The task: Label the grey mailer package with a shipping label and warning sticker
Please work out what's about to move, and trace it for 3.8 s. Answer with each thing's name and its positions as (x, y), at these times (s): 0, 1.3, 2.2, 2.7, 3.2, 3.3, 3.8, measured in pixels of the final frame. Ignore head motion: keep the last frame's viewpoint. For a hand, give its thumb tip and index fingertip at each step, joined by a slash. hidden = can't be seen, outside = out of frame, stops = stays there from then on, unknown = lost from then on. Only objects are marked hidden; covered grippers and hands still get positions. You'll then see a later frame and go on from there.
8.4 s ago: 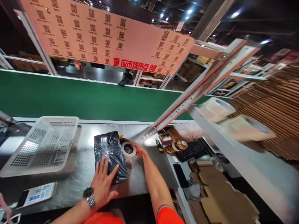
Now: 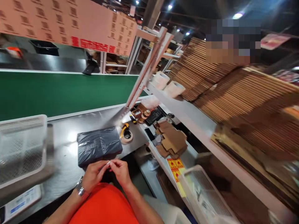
white shipping label: (109, 164) (109, 163) (104, 159) (91, 145) (96, 145) (95, 145) (92, 144)
left hand: (109, 166)/(112, 165) (108, 159)/(101, 163) unknown

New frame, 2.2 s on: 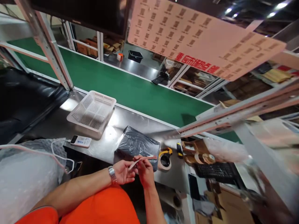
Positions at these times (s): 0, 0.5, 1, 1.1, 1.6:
white shipping label: (138, 162) (133, 141) (133, 143) (133, 143) (130, 140)
right hand: (139, 160)/(138, 161) (134, 144)/(137, 149) (137, 147)/(140, 150) (138, 145)/(139, 146) (129, 142)/(133, 135)

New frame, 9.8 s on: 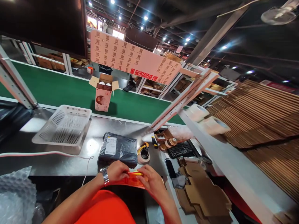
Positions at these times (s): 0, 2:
yellow warning sticker sheet: (133, 178) (122, 180)
red and yellow warning sticker: (135, 175) (127, 148)
left hand: (128, 177)/(128, 177) (105, 180)/(105, 183)
right hand: (139, 175)/(136, 173) (128, 146)/(131, 144)

